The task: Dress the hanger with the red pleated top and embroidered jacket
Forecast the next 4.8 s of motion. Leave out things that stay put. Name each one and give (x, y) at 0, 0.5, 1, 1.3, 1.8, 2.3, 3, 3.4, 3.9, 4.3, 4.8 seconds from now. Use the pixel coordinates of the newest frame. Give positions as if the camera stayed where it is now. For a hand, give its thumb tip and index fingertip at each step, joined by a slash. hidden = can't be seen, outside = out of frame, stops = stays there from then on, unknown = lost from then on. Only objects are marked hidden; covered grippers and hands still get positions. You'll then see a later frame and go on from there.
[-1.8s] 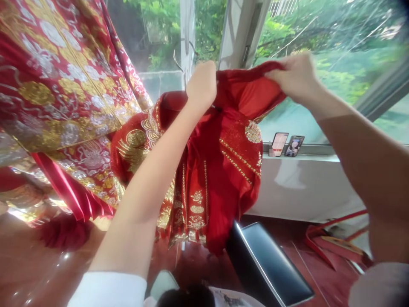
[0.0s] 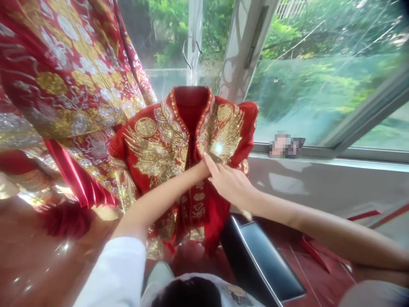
red jacket with gold embroidery: (179, 155) (182, 160) (193, 157) (196, 157) (191, 157) (188, 154) (192, 156) (190, 151) (191, 145) stops
right hand: (213, 177)/(200, 157) (209, 106)/(212, 108) (214, 89)/(218, 102) (217, 95)/(224, 107) (220, 116)/(229, 107) (204, 182)/(219, 173) (208, 210)/(206, 206) (196, 204)/(198, 196) (212, 215)/(218, 211) (204, 217)/(207, 212) (195, 226)/(197, 216)

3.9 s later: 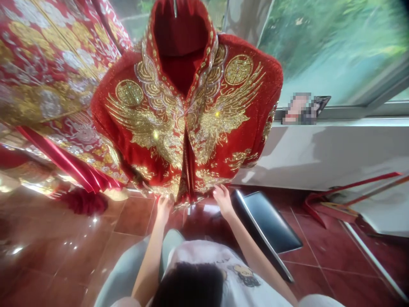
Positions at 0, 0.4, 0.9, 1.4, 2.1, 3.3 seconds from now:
right hand: (215, 190)/(222, 185) (208, 193)/(210, 188) (198, 203)/(200, 193) stops

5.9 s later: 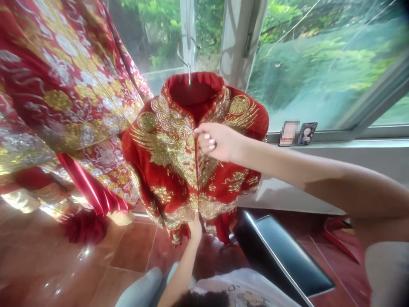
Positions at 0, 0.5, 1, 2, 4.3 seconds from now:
red jacket with gold embroidery: (194, 158) (197, 157) (214, 159) (195, 164) (243, 157)
left hand: (200, 210)/(199, 211) (199, 212)/(202, 219) (211, 229)/(199, 232) (153, 107)/(151, 121) unknown

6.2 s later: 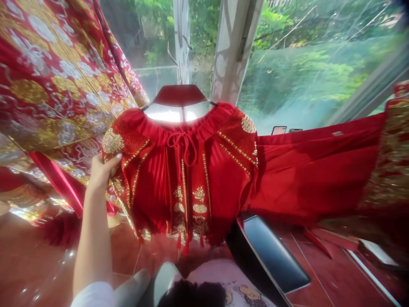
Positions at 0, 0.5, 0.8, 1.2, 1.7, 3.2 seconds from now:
red jacket with gold embroidery: hidden (280, 242) (253, 254) stops
left hand: (124, 156)/(118, 154) (118, 158)/(101, 148) (175, 160)/(169, 154) (171, 190)/(174, 194) (184, 161)/(180, 153) (176, 168)/(176, 174)

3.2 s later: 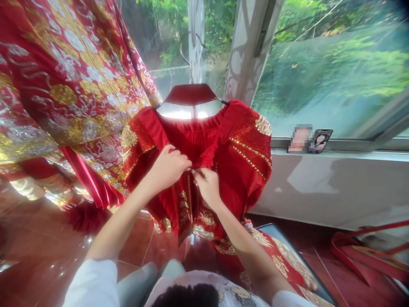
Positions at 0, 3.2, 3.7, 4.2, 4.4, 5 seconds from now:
red pleated top: (195, 175) (188, 201) (188, 190) (190, 189) (195, 186) (208, 180)
right hand: (192, 170)/(190, 176) (273, 115)/(244, 127) unknown

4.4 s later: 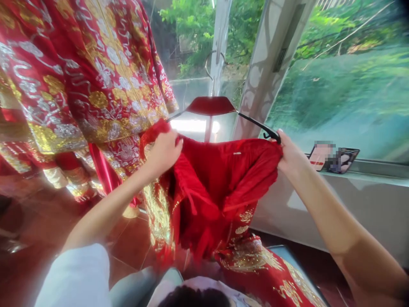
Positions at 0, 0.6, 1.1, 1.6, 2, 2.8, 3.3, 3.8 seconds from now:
red pleated top: (208, 192) (220, 188) (232, 177) (223, 183) (215, 183) (208, 190) (212, 183) (218, 174)
clothes hanger with metal hook: (212, 105) (212, 104) (216, 104) (228, 103) (217, 104) (209, 106) (214, 104) (214, 104)
left hand: (179, 140)/(175, 145) (269, 108)/(254, 119) (271, 97)/(258, 112) (221, 99)/(232, 87) (176, 134)/(167, 145) (167, 87)/(156, 104) (178, 119)/(178, 117) (178, 117)/(170, 128)
right hand: (276, 135)/(273, 139) (289, 139)/(278, 140) (352, 56)/(323, 68) (267, 122)/(267, 113) (221, 100)/(230, 104) (213, 100)/(225, 112) (248, 122)/(250, 123) (256, 100)/(266, 116)

